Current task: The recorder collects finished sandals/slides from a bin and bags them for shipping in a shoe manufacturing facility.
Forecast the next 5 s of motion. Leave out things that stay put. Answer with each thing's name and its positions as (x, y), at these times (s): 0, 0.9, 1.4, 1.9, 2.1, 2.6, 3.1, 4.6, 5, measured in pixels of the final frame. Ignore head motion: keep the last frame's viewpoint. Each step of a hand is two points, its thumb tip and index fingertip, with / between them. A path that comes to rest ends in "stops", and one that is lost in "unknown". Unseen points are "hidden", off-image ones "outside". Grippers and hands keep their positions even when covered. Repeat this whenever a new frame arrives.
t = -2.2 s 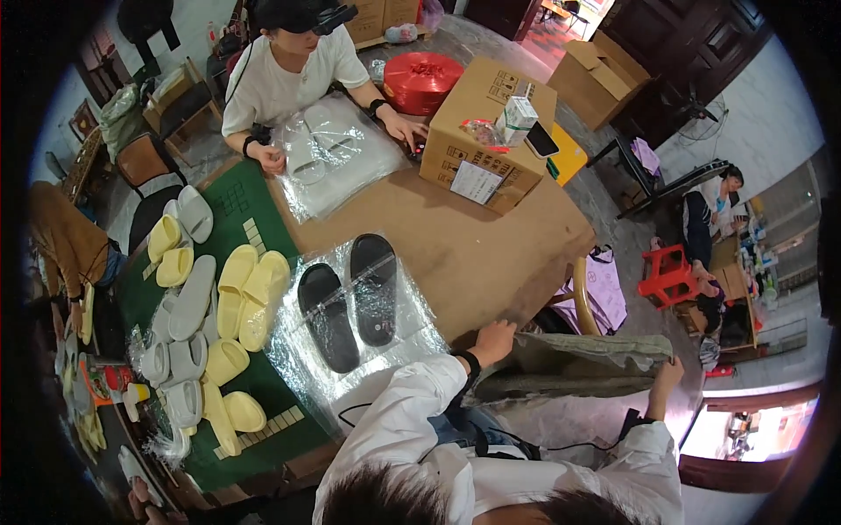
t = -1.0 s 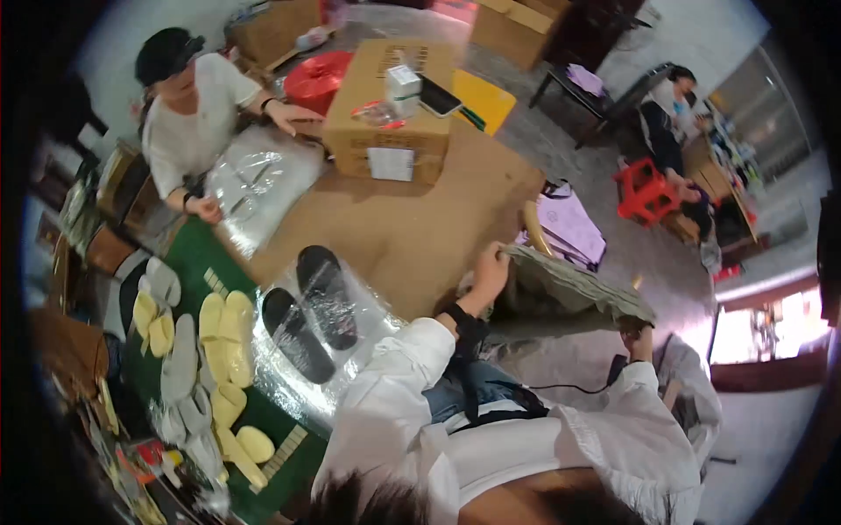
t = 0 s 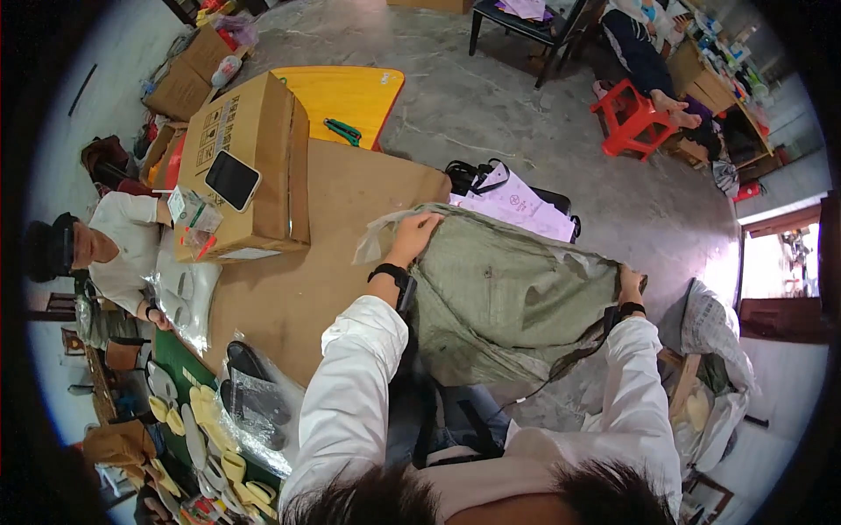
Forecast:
green woven sack: (510, 299) (510, 300) (508, 302) (494, 304) (501, 303) (504, 305) (491, 298) (501, 319) (494, 317)
left hand: (436, 216)/(440, 212) (416, 253)/(420, 252) (418, 347)/(415, 317) (395, 359)/(400, 347) (404, 371)/(405, 364) (453, 404)/(464, 381) (428, 388)/(431, 382) (440, 418)/(440, 404) (446, 409)/(441, 401)
right hand: (621, 264)/(635, 268) (613, 290)/(599, 290) (562, 330)/(576, 320) (475, 373)/(487, 337) (480, 385)/(482, 372) (482, 406)/(474, 398) (482, 395)/(474, 367) (500, 418)/(501, 401) (520, 350)/(527, 321)

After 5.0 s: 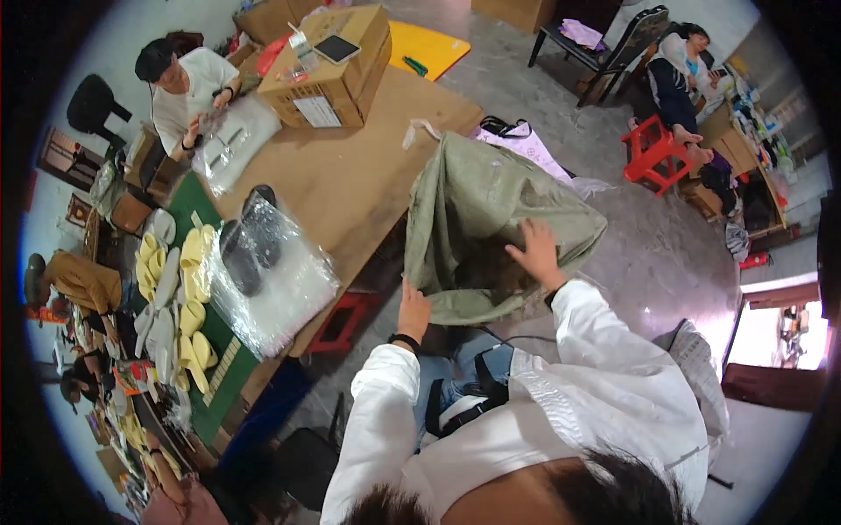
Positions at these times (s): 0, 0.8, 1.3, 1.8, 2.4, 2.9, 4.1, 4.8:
green woven sack: (493, 230) (478, 230) (477, 229) (475, 233) (486, 210) stops
left hand: (425, 307)/(422, 300) (435, 322)/(438, 313) (435, 319)/(429, 309) (434, 338)/(427, 320) (423, 469)/(413, 463) (395, 454)/(381, 448) (279, 312)/(254, 327) (280, 323)/(275, 326)
right hand: (509, 252)/(521, 225) (512, 248)/(521, 232) (510, 241)/(517, 222) (509, 235)/(516, 208) (422, 359)/(404, 332) (382, 344)/(373, 316) (292, 195)/(300, 173) (317, 252)/(312, 255)

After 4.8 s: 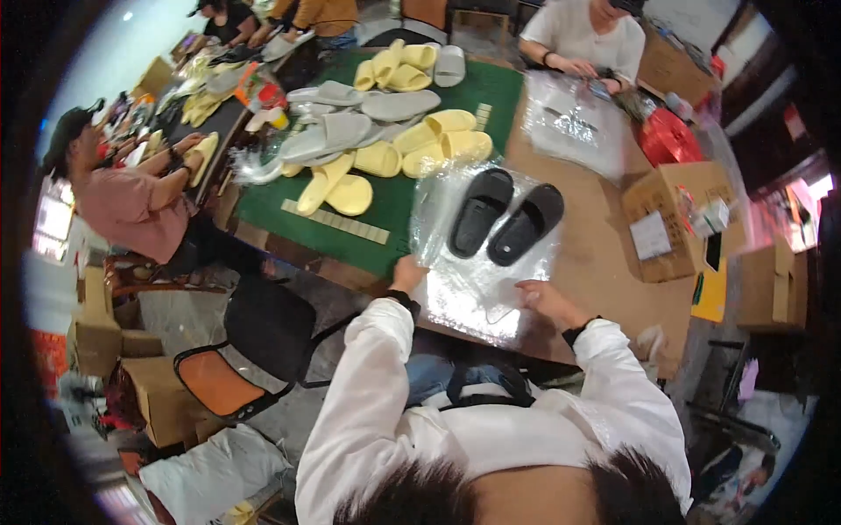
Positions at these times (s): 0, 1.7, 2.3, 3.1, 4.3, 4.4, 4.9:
pair of black slides: (505, 218) (529, 355) (492, 353) (516, 337) (490, 277) (493, 280) (485, 282)
clear plastic bag: (480, 256) (468, 244) (471, 238) (479, 245) (469, 240) (470, 240) (474, 253)
left hand: (410, 272)/(402, 265) (454, 301)/(461, 292) (458, 283)/(458, 273) (480, 281)/(483, 272) (456, 320)/(483, 314) (454, 314)/(477, 306) (443, 345)/(464, 348)
right hand: (516, 303)/(509, 298) (528, 371)/(541, 357) (495, 367)/(495, 357) (517, 352)/(520, 347) (480, 315)/(487, 307) (473, 318)/(480, 309) (473, 309)/(487, 300)

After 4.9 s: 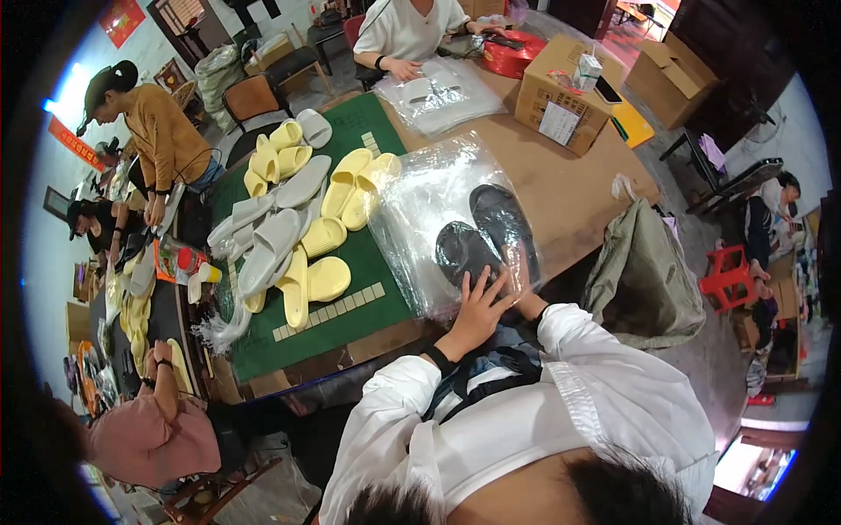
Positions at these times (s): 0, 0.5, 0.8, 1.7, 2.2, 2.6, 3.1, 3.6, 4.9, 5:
pair of black slides: (486, 243) (491, 220) (485, 217) (498, 211) (495, 223) (510, 184) (547, 182) stops
clear plastic bag: (463, 226) (477, 215) (483, 214) (500, 209) (496, 222) (517, 192) (551, 189) stops
pair of yellow slides: (293, 286) (293, 286) (293, 286) (293, 286) (293, 286) (293, 286) (293, 286) (293, 286) (277, 292) (271, 290)
left hand: (499, 306)/(516, 293) (518, 310)/(537, 298) (538, 266)/(547, 255) (505, 181)/(505, 177) (557, 266)/(558, 259) (479, 274)/(469, 254) (457, 300)/(457, 286) (381, 294)/(355, 277) (284, 313)/(281, 312) (277, 311)/(276, 309)
right hand: (494, 269)/(498, 254) (490, 249)/(502, 246) (482, 230)/(487, 222) (540, 220)/(534, 225) (531, 236)/(523, 236) (561, 202)/(555, 204) (577, 207)/(585, 193) (507, 244)/(519, 222) (436, 296)/(435, 281) (438, 299)/(434, 283)

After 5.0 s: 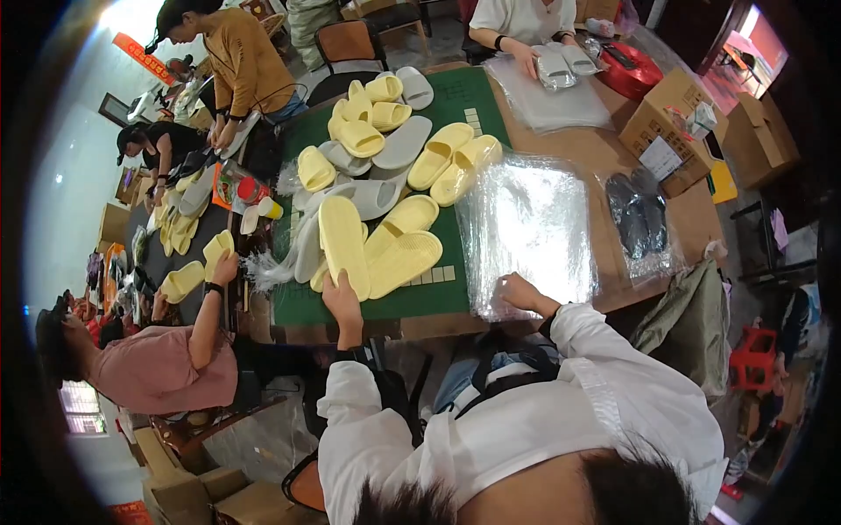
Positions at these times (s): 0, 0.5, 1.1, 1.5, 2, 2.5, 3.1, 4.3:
pair of yellow slides: (342, 247) (370, 194) (540, 205) (568, 240) stops
left hand: (342, 270)/(341, 266) (360, 246)/(358, 233) (512, 247)/(504, 228) (565, 284)/(562, 266) (542, 308)/(548, 298) (529, 230)/(529, 215) (521, 246)/(529, 225) (530, 305)/(529, 292)
right hand: (502, 296)/(502, 278) (503, 295)/(502, 274) (544, 294)/(551, 273) (570, 270)/(566, 261) (590, 262)/(603, 247) (499, 315)/(482, 295) (483, 322)/(476, 313) (556, 285)/(555, 271)

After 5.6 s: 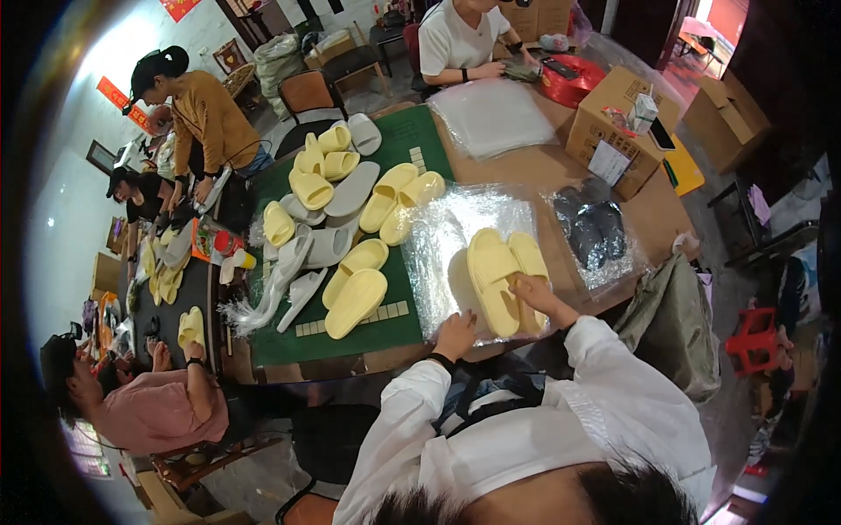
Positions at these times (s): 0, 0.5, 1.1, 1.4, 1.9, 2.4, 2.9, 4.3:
pair of yellow slides: (507, 280) (526, 351) (538, 328) (532, 298) (524, 287) (499, 269) (519, 269) (510, 287)
clear plastic bag: (473, 262) (481, 257) (483, 263) (508, 269) (505, 265) (491, 261) (516, 271) (510, 289)
left hand: (475, 335)/(475, 315) (479, 306)/(487, 284) (508, 304)/(517, 294) (519, 326)/(533, 319) (477, 329)/(492, 300) (488, 330)/(492, 294) (534, 311)/(526, 271) (525, 332)/(532, 331)
right hand: (513, 290)/(513, 277) (543, 355)/(530, 347) (531, 341)/(538, 320) (525, 319)/(534, 300) (518, 297)/(525, 284) (506, 298)/(511, 289) (567, 304)/(537, 315) (567, 299)/(530, 308)

